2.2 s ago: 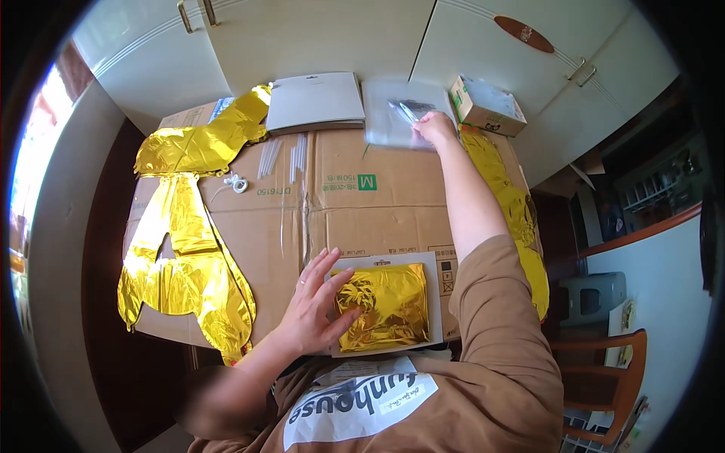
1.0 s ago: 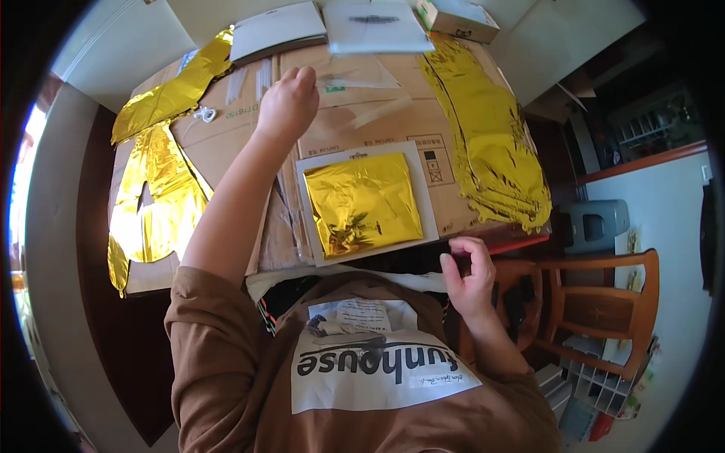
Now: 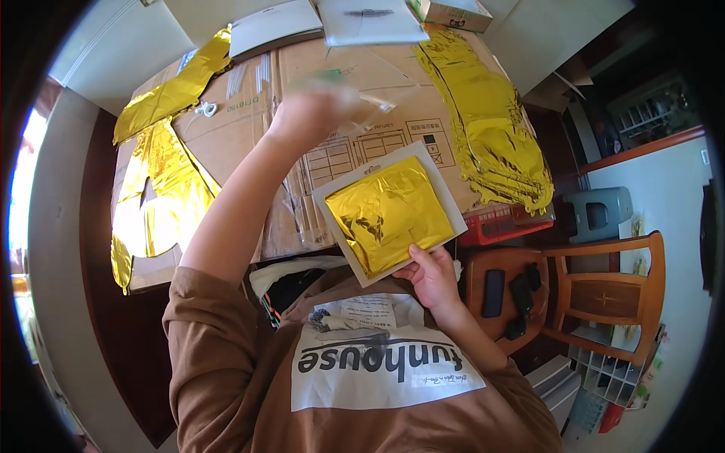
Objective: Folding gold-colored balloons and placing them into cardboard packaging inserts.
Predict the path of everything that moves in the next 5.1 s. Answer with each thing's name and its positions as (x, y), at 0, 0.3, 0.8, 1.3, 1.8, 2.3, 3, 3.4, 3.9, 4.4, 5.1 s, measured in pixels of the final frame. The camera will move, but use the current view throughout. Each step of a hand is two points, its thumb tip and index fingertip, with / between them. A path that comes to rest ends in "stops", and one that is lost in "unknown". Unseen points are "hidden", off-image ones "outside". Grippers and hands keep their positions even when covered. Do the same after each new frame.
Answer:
folded gold balloon on white card insert: (390, 214) (409, 242) (403, 219) (404, 215) (390, 228) (360, 253) (372, 300) (363, 269) (358, 211) (360, 205) (358, 200)
clear plastic bag with warning text: (362, 100) (359, 111) (341, 134) (343, 156) (340, 178) (336, 226) (376, 275) (365, 258) (360, 220) (362, 214) (361, 209)
left hand: (334, 115)/(328, 105) (331, 139)/(323, 134) (335, 178)/(334, 174) (346, 198)/(346, 188) (332, 238)/(337, 233) (289, 262)/(295, 254) (328, 303)/(331, 278) (329, 325)/(299, 268) (336, 290)/(304, 235) (327, 285)/(306, 243) (324, 274)/(305, 241)
right hand: (419, 245)/(409, 233) (447, 261)/(436, 255) (428, 243)/(421, 230) (417, 242)/(407, 231) (411, 253)/(397, 240) (394, 281)/(380, 264) (433, 273)/(417, 273) (429, 268)/(415, 265) (422, 251)/(417, 225) (424, 257)/(419, 232) (418, 245)/(417, 229)

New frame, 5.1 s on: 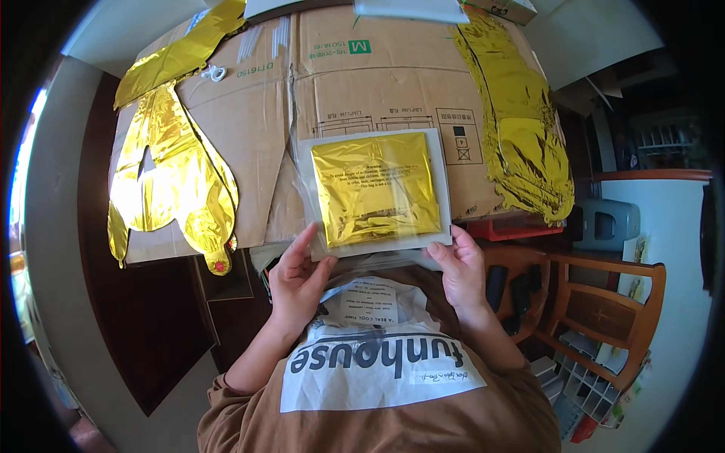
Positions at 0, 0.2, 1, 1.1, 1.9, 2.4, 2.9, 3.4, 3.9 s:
folded gold balloon on white card insert: (376, 190) (376, 187) (373, 172) (374, 170) (372, 168) (369, 167) (360, 175) (371, 169) (372, 165)
clear plastic bag with warning text: (376, 196) (376, 193) (373, 176) (374, 175) (372, 170) (369, 170) (360, 176) (371, 170) (372, 168)
thin translucent plastic straw: hidden hidden hidden hidden hidden hidden (297, 21) (303, 36) (441, 236)
left hand: (330, 261)/(312, 224) (327, 260)/(315, 229) (343, 236)/(344, 219) (342, 234)/(342, 225) (350, 229)/(350, 222) (357, 236)/(355, 226) (365, 236)/(361, 225) (361, 239)/(359, 224) (392, 217)/(393, 209)
right hand: (433, 243)/(432, 224) (436, 239)/(434, 226) (430, 235)/(433, 217) (420, 247)/(422, 236) (362, 263)/(365, 222) (381, 177)/(379, 172) (281, 51)/(290, 43) (327, 53)/(330, 48) (461, 245)/(466, 241)

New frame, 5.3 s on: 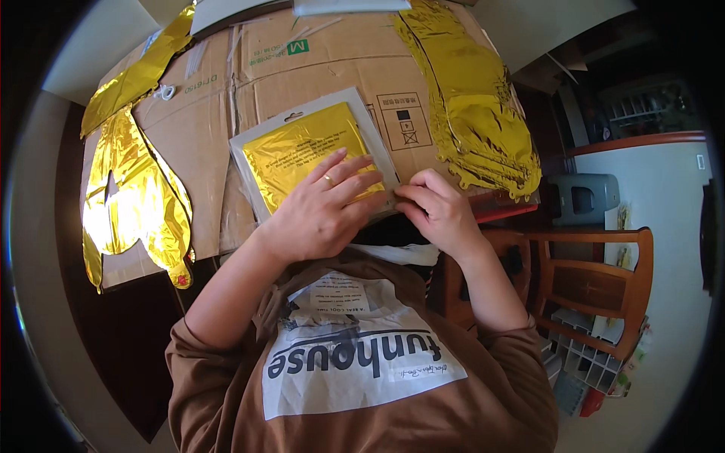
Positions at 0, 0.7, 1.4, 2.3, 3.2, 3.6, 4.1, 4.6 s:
folded gold balloon on white card insert: (309, 161) (313, 160) (318, 163) (316, 167) (318, 170) (323, 175) (322, 172) (317, 180)
clear plastic bag with warning text: (312, 163) (315, 162) (319, 165) (316, 169) (318, 173) (323, 175) (322, 171) (317, 179)
left hand: (360, 214)/(379, 197) (348, 211)/(380, 196) (355, 233)/(374, 213) (191, 287)/(187, 292) (261, 286)/(250, 280) (284, 245)/(284, 238) (270, 225)/(256, 202) (311, 239)/(325, 204)
right hand: (405, 206)/(408, 194) (410, 208)/(420, 202) (394, 249)/(401, 245) (398, 231)/(382, 198) (399, 217)/(386, 186) (397, 215)/(395, 203) (396, 199)/(419, 197) (409, 216)/(423, 218)

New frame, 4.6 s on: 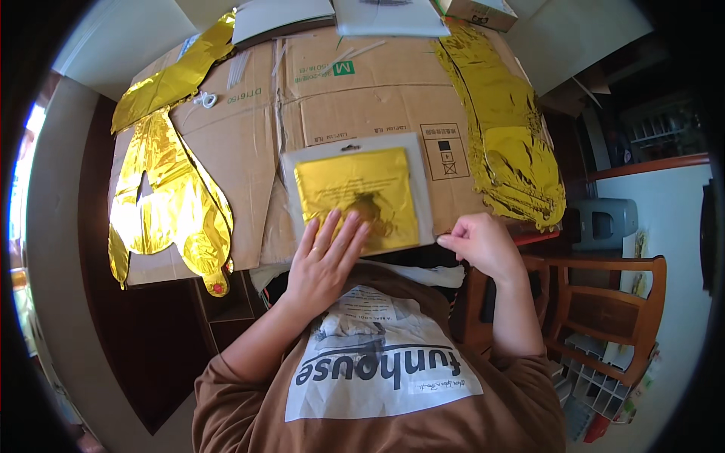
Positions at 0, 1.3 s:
folded gold balloon on white card insert: (357, 202) (608, 157)
clear plastic bag with warning text: (357, 200) (609, 155)
left hand: (349, 258)/(365, 225) (290, 242)/(300, 230)
right hand: (441, 241)/(454, 243) (637, 216)/(641, 211)

